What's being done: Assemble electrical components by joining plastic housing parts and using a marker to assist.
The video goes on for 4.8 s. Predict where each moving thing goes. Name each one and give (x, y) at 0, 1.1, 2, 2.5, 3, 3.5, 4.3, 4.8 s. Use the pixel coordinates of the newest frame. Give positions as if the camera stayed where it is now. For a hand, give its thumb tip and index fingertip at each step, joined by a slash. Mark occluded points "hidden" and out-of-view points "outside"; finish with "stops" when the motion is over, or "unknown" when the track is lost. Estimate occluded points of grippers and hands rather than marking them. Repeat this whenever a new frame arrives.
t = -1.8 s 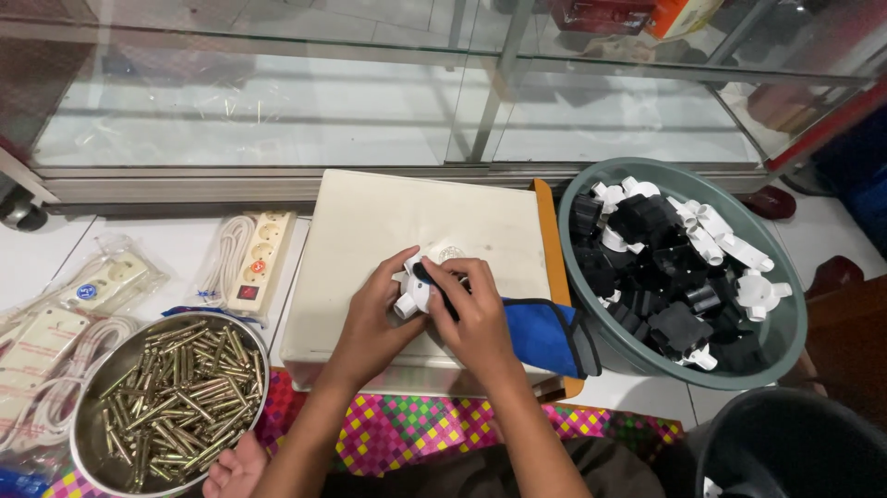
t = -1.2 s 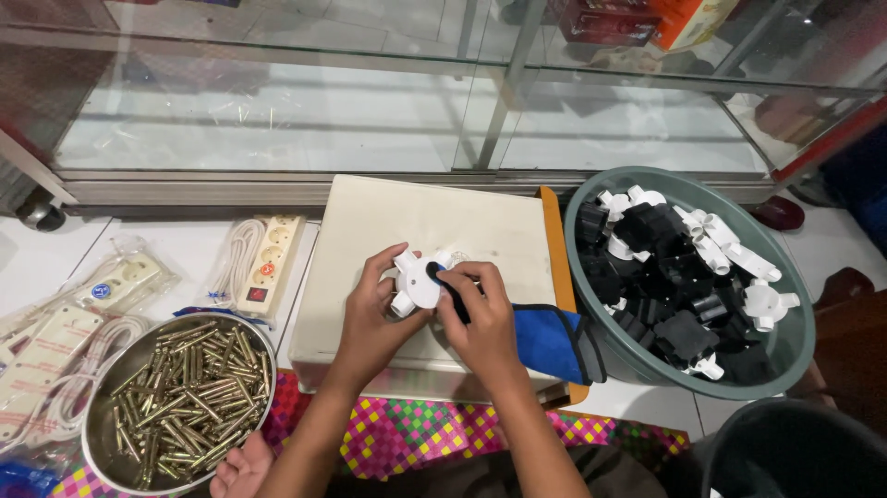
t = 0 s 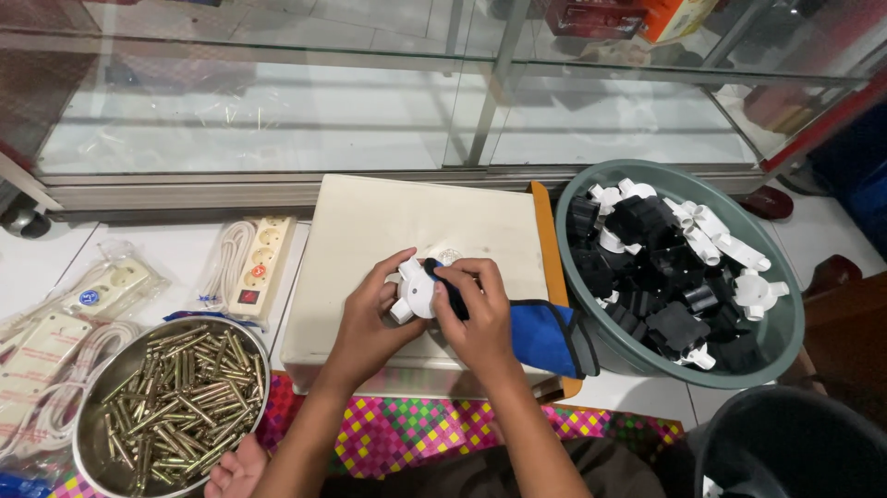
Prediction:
white round junction box: (417, 289) (412, 278) (416, 283) (404, 269) (405, 273) (406, 283) (397, 282) (400, 278)
left hand: (430, 324)/(411, 258) (432, 313)/(398, 241) (430, 313)/(403, 246) (419, 302)/(377, 240) (423, 304)/(378, 247) (406, 283)/(406, 260) (394, 268)/(405, 275) (389, 260)/(406, 271)
right hand: (439, 281)/(435, 272) (427, 289)/(421, 281) (449, 273)/(444, 267) (420, 298)/(413, 289) (441, 279)/(436, 267) (438, 285)/(437, 272) (422, 297)/(423, 276) (428, 291)/(427, 273)

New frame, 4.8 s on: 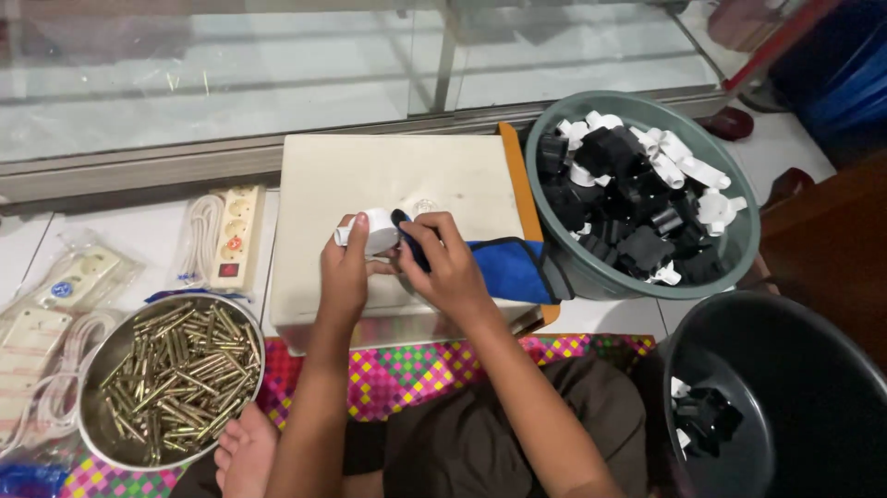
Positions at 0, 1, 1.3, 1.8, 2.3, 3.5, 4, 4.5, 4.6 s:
white round junction box: (374, 232) (380, 233) (377, 216) (377, 223) (376, 219) (413, 215) (400, 220) (393, 217) (388, 214)
blue cloth with black trim: (510, 270) (513, 290) (511, 290) (509, 287) (508, 283) (511, 263) stops
left hand: (361, 215)/(379, 225) (377, 224)/(383, 244) (372, 217)/(379, 236) (387, 227)/(385, 244) (375, 223)/(369, 232) (375, 217)/(398, 211) (365, 213)/(387, 207) (359, 215)/(382, 207) (356, 214)/(372, 206)
right hand: (402, 242)/(399, 223) (390, 274)/(389, 245) (390, 263)/(387, 246) (390, 263)/(393, 231) (392, 262)/(392, 228) (407, 248)/(392, 233) (432, 234)/(420, 208) (417, 245)/(403, 232) (420, 236)/(405, 221)

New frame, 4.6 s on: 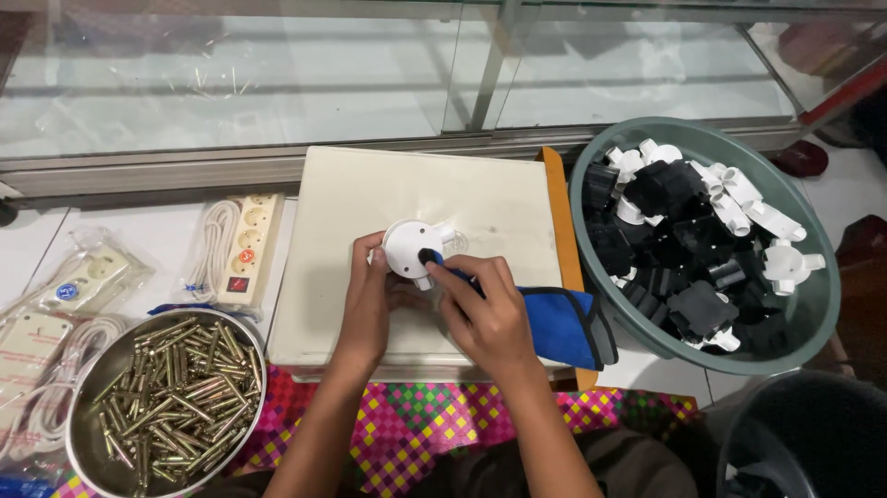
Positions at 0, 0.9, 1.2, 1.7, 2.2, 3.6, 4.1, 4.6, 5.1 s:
white round junction box: (413, 249) (425, 247) (429, 250) (437, 246) (433, 250) (429, 237) (435, 248) (420, 236) (433, 244)
left hand: (376, 249)/(395, 236) (397, 258)/(405, 227) (407, 263)/(411, 232) (410, 263)/(419, 231) (416, 267)/(417, 234) (396, 255)/(404, 229) (420, 266)/(419, 234) (385, 255)/(392, 226) (419, 265)/(417, 229)
right hand: (448, 284)/(432, 267) (440, 284)/(427, 261) (450, 276)/(444, 245) (439, 285)/(426, 262) (451, 273)/(450, 240) (441, 283)/(427, 258) (461, 271)/(456, 234) (447, 279)/(431, 249) (454, 274)/(449, 233)

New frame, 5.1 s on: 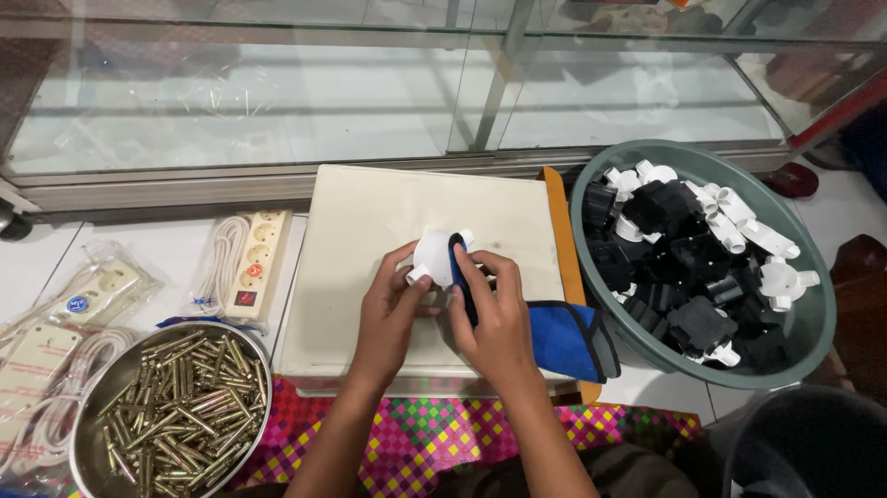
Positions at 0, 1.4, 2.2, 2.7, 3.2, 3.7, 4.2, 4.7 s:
white round junction box: (438, 257) (434, 256) (441, 267) (518, 340) outside outside outside outside
blue cloth with black trim: (563, 339) (561, 337) (567, 344) (635, 425) outside outside outside outside
left hand: (424, 277)/(422, 243) (410, 269)/(414, 240) (406, 265)/(421, 244) (468, 307)/(497, 292) outside outside (716, 480)/(726, 472) outside/(799, 490)
right hand: (459, 286)/(455, 246) (450, 296)/(427, 268) (482, 280)/(482, 239) (567, 381)/(572, 340) outside outside outside outside

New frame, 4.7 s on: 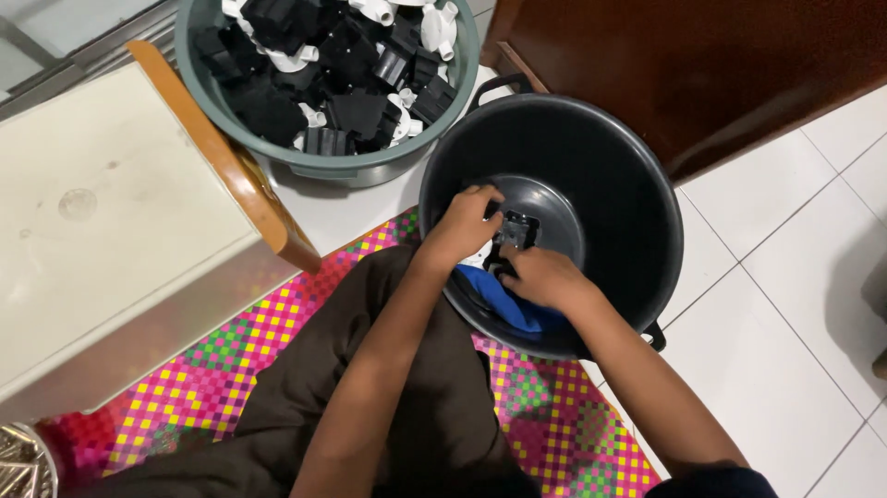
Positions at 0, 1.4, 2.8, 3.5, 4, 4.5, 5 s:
blue cloth with black trim: (502, 299) (349, 162) (157, 215) (138, 237) (113, 232) (117, 230) (124, 229)
black square junction box: hidden hidden (60, 227) (48, 214) (2, 211) (5, 213) (20, 214)
left hand: (500, 211)/(503, 198) (265, 131)/(265, 114) (26, 239)/(40, 226) (1, 211)/(29, 188) outside outside outside/(10, 219)
right hand: (505, 278)/(505, 252) (368, 62)/(369, 66) (23, 221)/(11, 189) (16, 223)/outside outside outside outside

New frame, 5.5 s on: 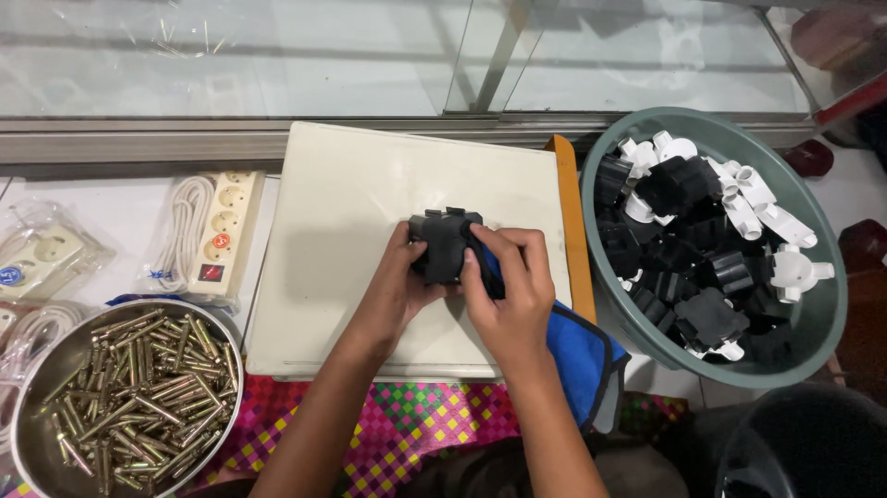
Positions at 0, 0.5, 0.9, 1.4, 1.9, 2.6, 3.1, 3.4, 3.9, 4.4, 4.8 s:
left hand: (426, 239)/(436, 234) (445, 256)/(445, 229) (449, 260)/(448, 229) (454, 265)/(450, 227) (452, 266)/(448, 223) (448, 261)/(446, 222) (452, 262)/(453, 218) (458, 263)/(454, 223) (457, 271)/(464, 220) (454, 266)/(458, 224) (461, 271)/(466, 225)
right hand: (472, 248)/(474, 227) (461, 258)/(455, 243) (495, 243)/(491, 227) (470, 252)/(467, 237) (471, 253)/(465, 240) (473, 253)/(470, 241) (498, 244)/(496, 230) (482, 247)/(478, 234) (468, 252)/(455, 246) (476, 251)/(466, 242) (479, 248)/(472, 237)

